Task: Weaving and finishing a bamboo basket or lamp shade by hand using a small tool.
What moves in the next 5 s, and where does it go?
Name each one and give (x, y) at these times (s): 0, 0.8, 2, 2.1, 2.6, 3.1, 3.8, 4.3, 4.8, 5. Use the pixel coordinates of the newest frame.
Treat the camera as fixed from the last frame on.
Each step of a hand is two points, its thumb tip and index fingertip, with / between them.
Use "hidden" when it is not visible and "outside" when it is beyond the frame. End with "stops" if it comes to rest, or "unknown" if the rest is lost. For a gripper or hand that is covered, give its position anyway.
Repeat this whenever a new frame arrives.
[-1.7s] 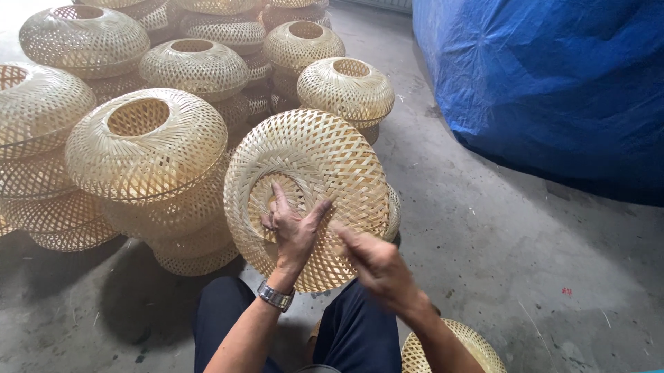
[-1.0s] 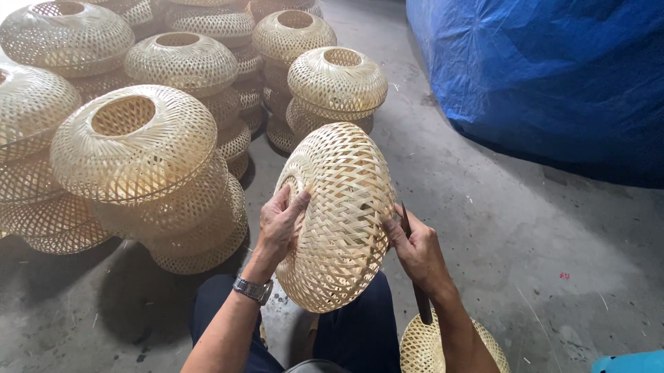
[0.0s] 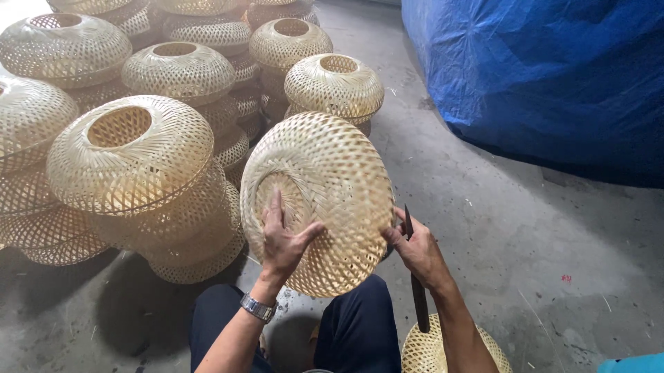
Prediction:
woven bamboo lamp shade: (316, 204) (320, 210) (318, 186) (317, 188) (322, 198) (311, 236) (324, 232) (329, 239) (357, 250) (370, 259)
wooden-handled knife: (416, 269) (413, 319) (425, 263) (427, 261) (431, 274) (428, 266) (409, 262) (393, 258) (427, 272) (440, 277)
left hand: (322, 226)/(272, 190) (336, 242)/(288, 202) (327, 247)/(279, 192) (324, 246)/(277, 192) (318, 246)/(273, 194) (257, 235)/(286, 223) (273, 241)/(297, 235) (275, 242)/(307, 233) (374, 267)/(351, 211) (384, 319)/(397, 254)
right hand: (384, 230)/(392, 210) (406, 275)/(392, 276) (411, 201)/(401, 185) (414, 199)/(404, 182) (399, 207)/(392, 187) (410, 216)/(403, 213) (343, 269)/(353, 245) (362, 226)/(362, 224) (436, 231)/(437, 221) (394, 253)/(389, 239)

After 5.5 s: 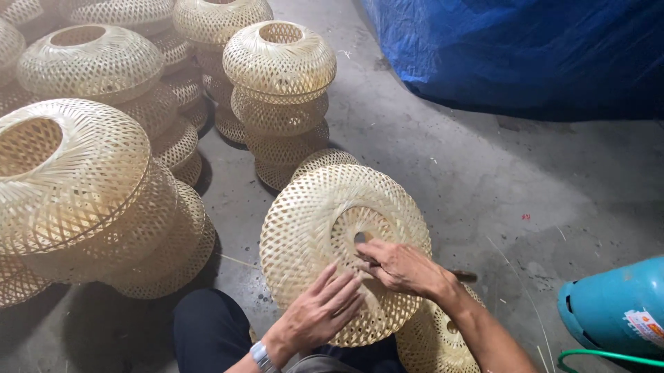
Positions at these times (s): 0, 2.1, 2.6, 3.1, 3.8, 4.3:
woven bamboo lamp shade: (345, 254) hidden hidden hidden hidden outside
woven bamboo lamp shade: (325, 162) (314, 200) (319, 208) (203, 282) (83, 342) (104, 313)
wooden-handled knife: (436, 271) (329, 231) (323, 244) (265, 278) (266, 302) (289, 299)
right hand: (363, 263)/(361, 255) (326, 196)/(330, 201) (310, 218)/(314, 222) (239, 260)/(247, 266) (185, 279)/(194, 240) (225, 282)/(244, 235)

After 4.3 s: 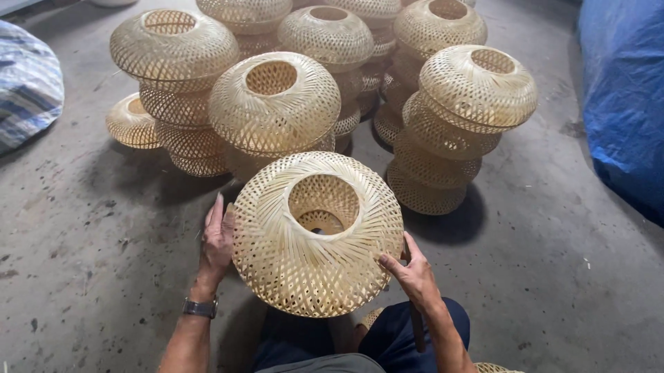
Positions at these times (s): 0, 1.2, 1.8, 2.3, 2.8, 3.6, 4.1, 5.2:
woven bamboo lamp shade: (316, 233) (305, 236) (302, 236) (301, 236) (303, 236) (302, 235) (299, 236) (303, 240)
wooden-handled knife: (414, 300) (441, 293) (429, 275) (424, 280) (419, 286) (420, 288) hidden (436, 273)
left hand: (229, 216)/(228, 198) (333, 255)/(336, 232) (331, 258)/(335, 234) (327, 259)/(332, 228) (335, 260)/(339, 233) (335, 262)/(338, 238) (326, 262)/(331, 230) (317, 271)/(329, 238)
right hand: (378, 258)/(397, 230) (383, 264)/(384, 231) (360, 262)/(351, 228) (415, 224)/(412, 204) (356, 266)/(356, 225) (354, 256)/(346, 234) (434, 233)/(434, 217) (374, 272)/(360, 233)

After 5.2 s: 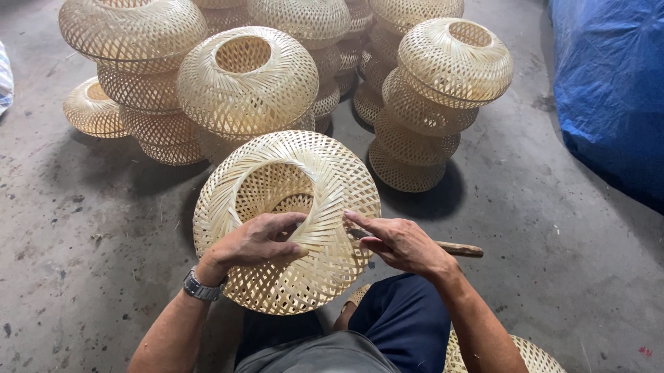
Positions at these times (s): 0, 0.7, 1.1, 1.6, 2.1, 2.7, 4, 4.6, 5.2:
woven bamboo lamp shade: (286, 221) (286, 221) (285, 218) (282, 214) (274, 206) (258, 212) (289, 214) (292, 216) (289, 211)
wooden-handled knife: (420, 245) (432, 247) (417, 282) (379, 263) (369, 249) (359, 234) (421, 237) (476, 231) (436, 252)
left hand: (302, 250)/(313, 217) (300, 250)/(311, 219) (299, 231)/(309, 213) (303, 216)/(299, 220) (297, 214)/(293, 217) (308, 215)/(307, 214) (316, 212)/(317, 205) (315, 209)/(316, 209) (312, 199)/(314, 197)
right hand: (360, 248)/(344, 210) (368, 220)/(355, 200) (385, 225)/(386, 206) (351, 244)/(357, 203) (383, 210)/(382, 186) (333, 221)/(342, 186) (349, 229)/(339, 189) (410, 189)/(402, 159) (363, 218)/(358, 190)

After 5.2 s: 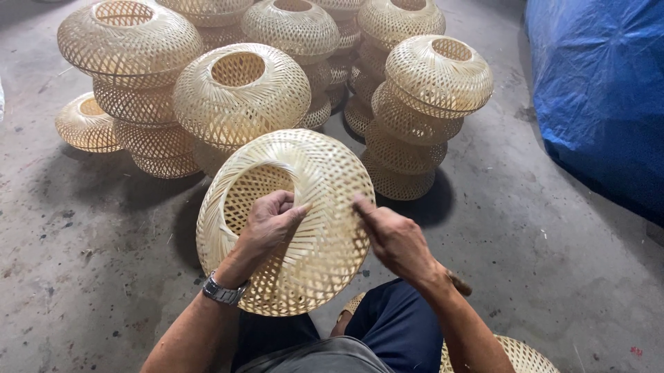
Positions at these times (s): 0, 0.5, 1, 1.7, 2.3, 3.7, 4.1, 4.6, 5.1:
woven bamboo lamp shade: (285, 222) (285, 207) (282, 202) (280, 204) (279, 205) (275, 205) (266, 204) stops
wooden-handled knife: (427, 259) (388, 251) (403, 256) (407, 261) (411, 265) (415, 276) (401, 261) (384, 243) (376, 241)
left hand: (308, 210)/(310, 208) (294, 183)/(288, 178) (299, 186)/(292, 182) (297, 195)/(289, 193) (298, 200)/(289, 197) (302, 202)/(313, 194) (291, 201)/(298, 195) (291, 203)/(291, 214) (295, 204)/(299, 222)
right hand: (357, 228)/(351, 200) (361, 231)/(372, 192) (356, 223)/(366, 182) (384, 223)/(382, 196) (364, 232)/(370, 195) (355, 232)/(354, 205) (402, 211)/(404, 192) (344, 228)/(351, 201) (333, 225)/(344, 214)

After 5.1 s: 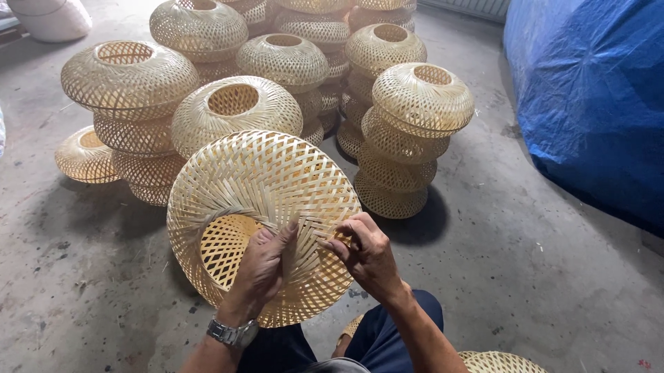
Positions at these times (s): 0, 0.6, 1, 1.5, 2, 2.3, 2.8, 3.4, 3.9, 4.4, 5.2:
woven bamboo lamp shade: (265, 228) (288, 226) (295, 223) (295, 221) (294, 226) (295, 226) (293, 228) (288, 227) stops
wooden-handled knife: (368, 256) (398, 251) (397, 254) (391, 256) (390, 257) (404, 257) (396, 255) (374, 270) (378, 272) (413, 274) (412, 275)
left hand: (288, 225)/(293, 242) (293, 206)/(298, 210) (286, 203)/(291, 209) (281, 206)/(292, 213) (286, 224)/(295, 228) (288, 225)/(297, 231) (293, 231)/(300, 243) (291, 225)/(292, 255) (288, 221)/(295, 241) (309, 224)/(315, 244) (309, 224)/(322, 240)
right hand: (326, 243)/(336, 231) (361, 246)/(370, 230) (357, 250)/(367, 229) (350, 257)/(360, 233) (362, 247)/(367, 229) (361, 255)/(366, 235) (349, 256)/(354, 230) (333, 258)/(334, 239) (342, 257)/(343, 227) (342, 252)/(345, 210) (348, 247)/(334, 221)

